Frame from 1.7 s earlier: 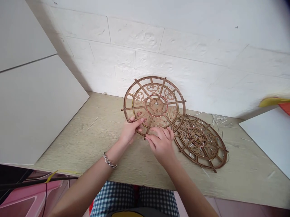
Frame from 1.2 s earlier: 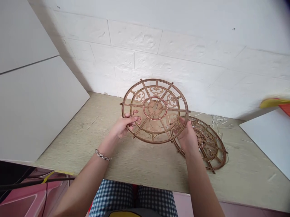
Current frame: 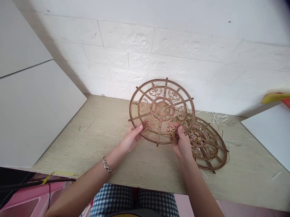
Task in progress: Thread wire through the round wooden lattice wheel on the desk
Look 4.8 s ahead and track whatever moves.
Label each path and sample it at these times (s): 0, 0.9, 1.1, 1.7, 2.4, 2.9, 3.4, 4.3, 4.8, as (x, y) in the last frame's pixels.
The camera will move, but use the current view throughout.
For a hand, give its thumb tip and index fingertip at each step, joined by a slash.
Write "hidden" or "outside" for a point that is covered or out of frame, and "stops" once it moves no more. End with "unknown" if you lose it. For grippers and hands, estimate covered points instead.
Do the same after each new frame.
round brown lattice wheel: (162, 110) (152, 107) (152, 109) (149, 107) (149, 106) (148, 107) (147, 107) stops
left hand: (142, 125)/(147, 123) (141, 121)/(142, 121) (140, 121)/(142, 122) (137, 119)/(139, 120) (138, 119)/(140, 120) (138, 119)/(139, 120) (137, 119)/(138, 120) (135, 118)/(137, 119) (134, 118)/(136, 118)
right hand: (178, 125)/(176, 125) (152, 131)/(152, 133) (152, 131)/(151, 133) (150, 130)/(148, 133) (151, 130)/(150, 134) (153, 131)/(150, 134) (146, 139)/(148, 141) (146, 137)/(145, 140) (146, 137)/(145, 140)

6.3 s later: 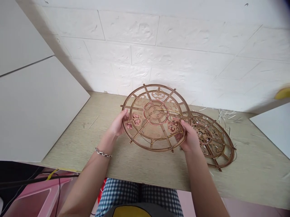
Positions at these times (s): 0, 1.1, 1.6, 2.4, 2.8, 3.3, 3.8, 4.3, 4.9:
round brown lattice wheel: (156, 113) (159, 104) (157, 103) (158, 105) (158, 107) (153, 104) (152, 103) (151, 102) (154, 103)
left hand: (130, 110)/(138, 117) (146, 119)/(145, 113) (144, 117)/(144, 113) (147, 122)/(147, 115) (147, 122)/(146, 116) (143, 119)/(141, 114) (141, 118)/(139, 114) stops
right hand: (180, 121)/(175, 119) (183, 120)/(178, 117) (159, 127)/(158, 128) (157, 130)/(157, 133) (158, 130)/(158, 133) (157, 124)/(153, 129) (157, 135)/(153, 135) (152, 134)/(151, 137) (152, 136)/(151, 140)

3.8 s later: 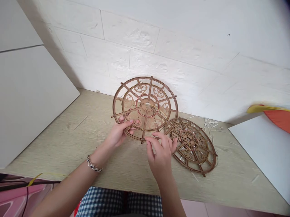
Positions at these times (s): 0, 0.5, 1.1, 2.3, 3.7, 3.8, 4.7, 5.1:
round brown lattice wheel: (147, 107) (146, 106) (148, 108) (160, 123) (155, 113) (156, 112) (148, 109) (152, 112)
thin gold wire: hidden hidden hidden (163, 130) (158, 122) (160, 121) (152, 117) (157, 119)
left hand: (135, 121)/(133, 117) (134, 121)/(132, 118) (135, 122)/(133, 119) (140, 130)/(141, 126) (137, 123)/(140, 118) (138, 123)/(142, 121) (135, 121)/(137, 124) (139, 123)/(140, 124)
right hand: (150, 140)/(145, 140) (145, 139)/(143, 142) (144, 141)/(143, 144) (183, 136)/(177, 134) (167, 131)/(165, 130) (167, 131)/(166, 129) (163, 131)/(168, 125) (163, 123)/(159, 127)

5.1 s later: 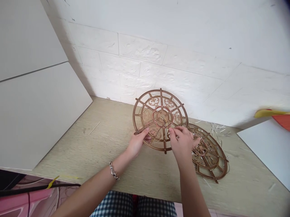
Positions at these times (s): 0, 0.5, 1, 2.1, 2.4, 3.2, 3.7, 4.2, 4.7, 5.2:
thin gold wire: (167, 124) (165, 126) (167, 125) (166, 129) (166, 130) (168, 130) (169, 131) (167, 130) (164, 130) (164, 125)
left hand: (151, 128)/(150, 128) (151, 128)/(149, 123) (151, 128)/(149, 123) (150, 128)/(149, 123) (151, 128)/(150, 124) (151, 128)/(150, 124) (151, 129)/(151, 125) (150, 128)/(150, 125) (150, 127)/(148, 125) (148, 127)/(147, 126)
right hand: (172, 128)/(168, 131) (167, 130)/(166, 138) (169, 129)/(168, 137) (165, 136)/(167, 149) (162, 143)/(162, 148) (168, 142)/(165, 144) (168, 140)/(165, 142) (167, 143)/(165, 144) (165, 141)/(163, 142) (170, 128)/(169, 130)

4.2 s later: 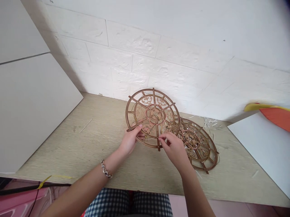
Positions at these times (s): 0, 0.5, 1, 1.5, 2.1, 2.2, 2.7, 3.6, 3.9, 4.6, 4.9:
thin gold wire: (161, 127) (157, 126) (158, 122) (158, 122) (156, 119) (156, 119) (152, 108) (150, 117) stops
left hand: (144, 125)/(144, 121) (143, 124)/(142, 121) (141, 124)/(141, 122) (142, 124)/(143, 123) (144, 125)/(144, 122) (144, 126)/(145, 123) (137, 121)/(141, 121) stops
right hand: (161, 139)/(159, 140) (159, 137)/(156, 139) (164, 125)/(163, 126) (162, 122)/(159, 124) (160, 120)/(156, 123) (160, 119)/(156, 122) (155, 109)/(154, 108) (152, 116)/(153, 120) (153, 115)/(152, 118) (171, 107)/(168, 112) (181, 114)/(176, 116)

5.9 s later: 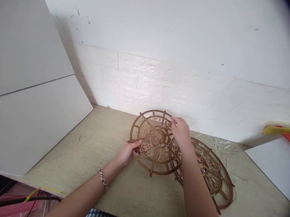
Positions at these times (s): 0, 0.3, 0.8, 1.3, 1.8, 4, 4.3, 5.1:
round brown lattice wheel: (158, 138) (159, 139) (158, 138) (156, 131) (157, 133) (170, 147) (159, 126) (151, 124)
thin gold wire: (158, 142) (157, 140) (157, 137) (156, 134) (156, 136) (168, 145) (158, 131) hidden
left hand: (143, 140)/(146, 142) (143, 141)/(146, 145) (143, 140)/(147, 141) (141, 138)/(144, 138) (142, 139)/(144, 136) (145, 147)/(148, 150) (141, 138)/(143, 140) (139, 135)/(141, 137)
right hand: (174, 121)/(170, 118) (167, 127)/(156, 117) (162, 139)/(149, 138) (188, 143)/(182, 144) (174, 140)/(167, 137) unknown

